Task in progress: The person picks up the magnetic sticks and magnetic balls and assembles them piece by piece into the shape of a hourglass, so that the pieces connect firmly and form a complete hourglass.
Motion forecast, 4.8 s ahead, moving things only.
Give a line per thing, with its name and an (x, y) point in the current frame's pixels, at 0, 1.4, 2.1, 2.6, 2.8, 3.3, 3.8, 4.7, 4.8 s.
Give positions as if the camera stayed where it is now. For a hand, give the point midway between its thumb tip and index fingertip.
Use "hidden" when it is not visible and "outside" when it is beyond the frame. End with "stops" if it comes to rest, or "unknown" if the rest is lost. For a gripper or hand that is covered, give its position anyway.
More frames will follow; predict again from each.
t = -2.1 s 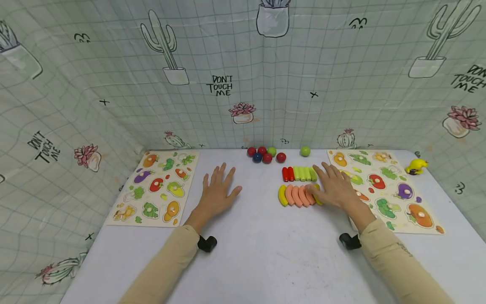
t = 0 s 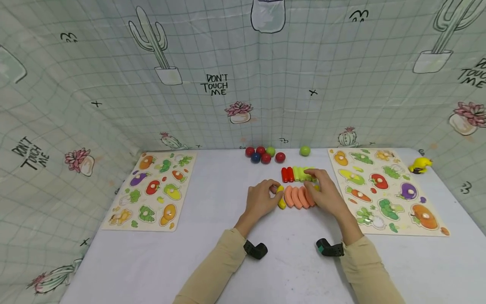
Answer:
yellow curved magnetic stick: (280, 198) (246, 187) stops
red magnetic ball: (280, 157) (280, 157) (280, 157) (280, 157) (280, 157) (280, 157) (280, 157) (280, 172) (278, 173)
left hand: (282, 188) (251, 184) stops
right hand: (306, 176) (297, 168) (290, 160) (283, 157) (280, 153) (278, 158) (279, 157) (281, 170) (279, 172)

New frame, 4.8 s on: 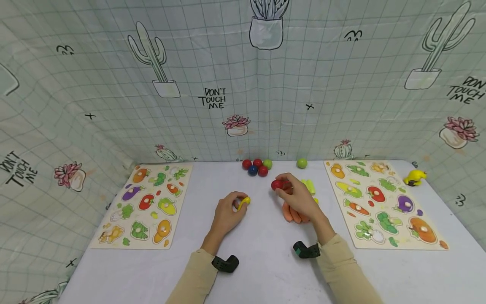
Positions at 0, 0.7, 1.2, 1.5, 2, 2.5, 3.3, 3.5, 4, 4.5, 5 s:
yellow curved magnetic stick: (243, 202) (247, 209) (248, 211) (248, 211) (247, 211) (246, 216) stops
red magnetic ball: (276, 185) (264, 194) (261, 195) (260, 196) (258, 198) (256, 202) (254, 202) stops
right hand: (277, 184) (266, 193) (263, 195) (262, 195) (260, 197) (258, 201) (272, 195) (276, 195) (282, 201) (284, 204) (280, 205)

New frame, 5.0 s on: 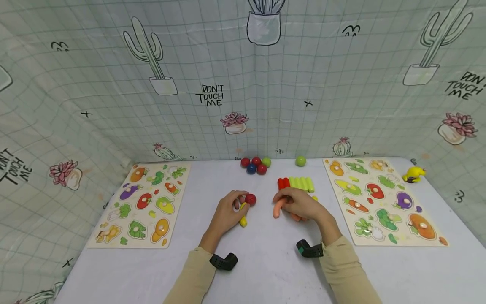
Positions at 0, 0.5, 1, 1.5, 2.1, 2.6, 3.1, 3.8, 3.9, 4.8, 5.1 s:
yellow curved magnetic stick: (243, 215) (243, 215) (244, 216) (245, 219) (247, 222) (245, 227) (244, 232) stops
red magnetic ball: (251, 199) (251, 199) (250, 199) (250, 200) (250, 202) (243, 206) (239, 208) stops
pink curved magnetic stick: (278, 206) (273, 204) (269, 201) (267, 199) (264, 200) (258, 201) (253, 204) stops
right hand: (279, 203) (276, 203) (272, 201) (269, 200) (267, 200) (262, 201) (257, 203) (256, 204) (256, 204) (277, 184) (281, 177)

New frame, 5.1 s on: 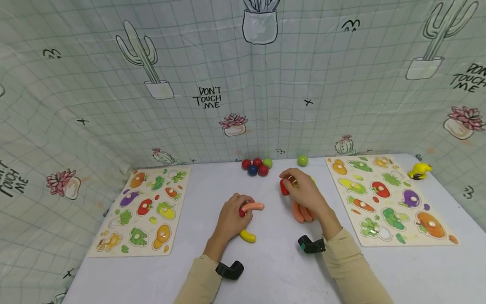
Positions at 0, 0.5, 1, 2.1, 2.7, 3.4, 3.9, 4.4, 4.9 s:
green magnetic ball: (302, 160) (302, 160) (302, 160) (301, 161) (284, 171) (272, 170) (271, 170) (269, 180) (269, 190)
right hand: (283, 178) (291, 167) (297, 160) (300, 162) (288, 169) (271, 172) (270, 168) (268, 177) (268, 188)

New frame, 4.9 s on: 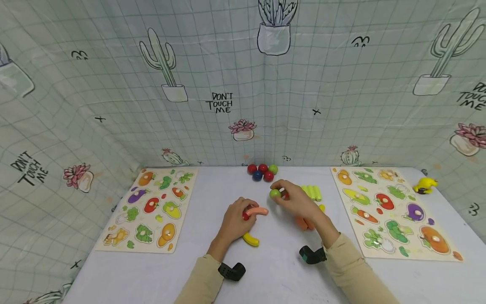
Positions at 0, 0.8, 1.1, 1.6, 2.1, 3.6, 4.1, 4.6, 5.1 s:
yellow curved magnetic stick: (250, 240) (250, 240) (250, 240) (251, 239) (252, 235) (251, 236) (251, 237) (263, 239) (264, 240)
red magnetic ball: (246, 216) (246, 216) (246, 216) (246, 215) (245, 213) (242, 221) (241, 223) (246, 229) (248, 231)
green magnetic ball: (275, 194) (273, 215) (274, 216) (272, 213) (269, 207) (267, 207) (265, 207) stops
pink curved magnetic stick: (301, 223) (301, 223) (301, 223) (301, 223) (298, 221) (286, 217) (287, 212) (286, 209) (283, 209)
right hand: (273, 192) (273, 214) (274, 214) (298, 208) (297, 214) (286, 213) stops

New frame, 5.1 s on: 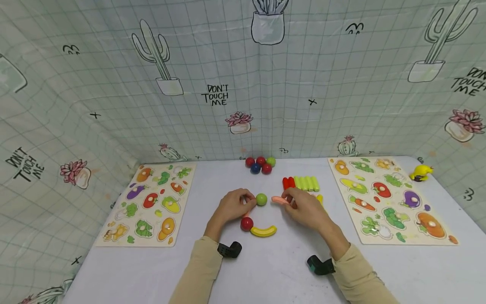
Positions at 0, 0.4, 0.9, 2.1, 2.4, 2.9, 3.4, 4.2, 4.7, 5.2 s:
right hand: (284, 202) (282, 203) (279, 203) (276, 204) (277, 203) (277, 192) (274, 177) (267, 165) (265, 169) (265, 171)

